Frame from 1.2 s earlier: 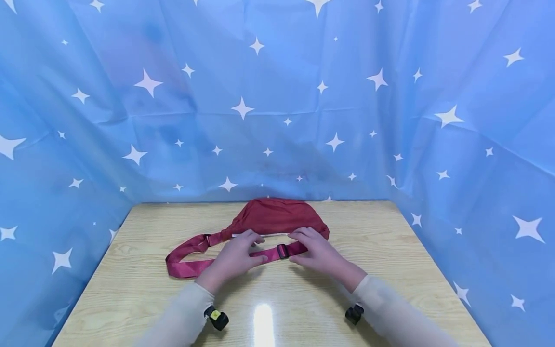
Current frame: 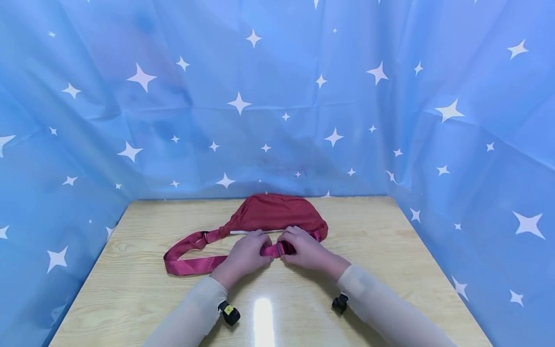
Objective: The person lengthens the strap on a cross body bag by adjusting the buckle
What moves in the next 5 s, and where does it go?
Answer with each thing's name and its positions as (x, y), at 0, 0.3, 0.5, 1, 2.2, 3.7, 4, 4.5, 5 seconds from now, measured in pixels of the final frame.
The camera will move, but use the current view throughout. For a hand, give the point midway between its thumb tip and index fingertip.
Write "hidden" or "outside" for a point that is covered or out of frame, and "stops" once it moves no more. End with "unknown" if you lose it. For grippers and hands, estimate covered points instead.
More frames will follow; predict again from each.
left hand: (278, 254) (280, 253) (280, 251) (276, 245) (276, 244) (282, 246) stops
right hand: (286, 250) (286, 250) (286, 248) (288, 246) (288, 244) (287, 247) (286, 248) (287, 242) (290, 239)

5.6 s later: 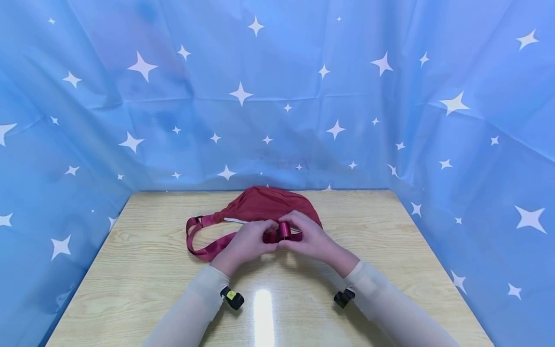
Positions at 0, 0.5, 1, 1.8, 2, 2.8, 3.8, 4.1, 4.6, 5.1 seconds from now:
left hand: (287, 238) (285, 239) (284, 238) (283, 238) (284, 239) (281, 237) (278, 237) (278, 238) (277, 238) (273, 240)
right hand: (286, 235) (291, 229) (280, 236) (289, 237) (289, 239) (286, 234) (296, 213) (309, 224) (309, 236) (315, 234)

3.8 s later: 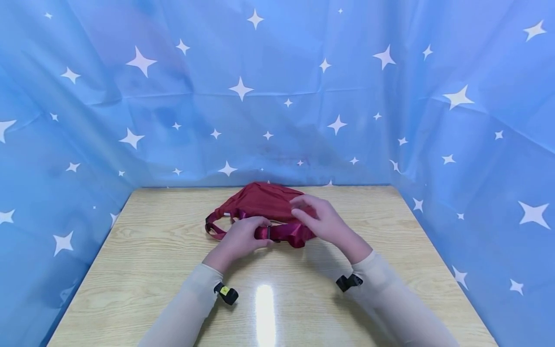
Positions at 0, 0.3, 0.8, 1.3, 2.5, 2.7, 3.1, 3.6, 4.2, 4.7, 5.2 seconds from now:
right hand: (297, 209) (310, 220) (310, 233) (316, 230) (315, 227) (301, 231) (297, 232) (299, 230) (305, 226) (289, 229) (297, 227)

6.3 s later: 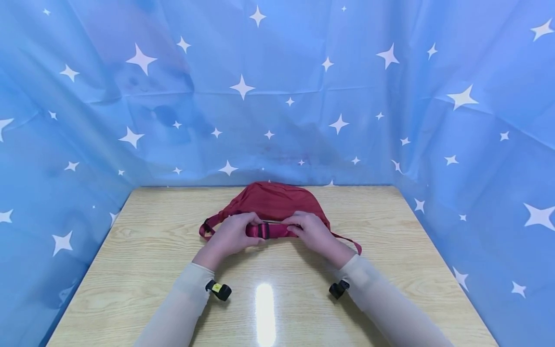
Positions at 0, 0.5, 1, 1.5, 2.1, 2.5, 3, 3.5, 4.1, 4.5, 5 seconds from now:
right hand: (290, 227) (278, 231) (280, 230) stops

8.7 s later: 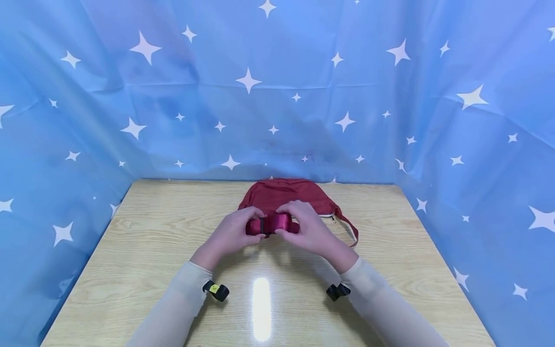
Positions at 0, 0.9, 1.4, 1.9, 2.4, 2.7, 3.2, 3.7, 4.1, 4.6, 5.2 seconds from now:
left hand: (270, 228) (267, 227) (268, 228) (263, 226) (265, 227) (264, 227) (263, 227) (262, 227) stops
right hand: (282, 223) (287, 223) (279, 225) (289, 226) (279, 226) (288, 227) (304, 223) (315, 231) (326, 229) (307, 229) (320, 228)

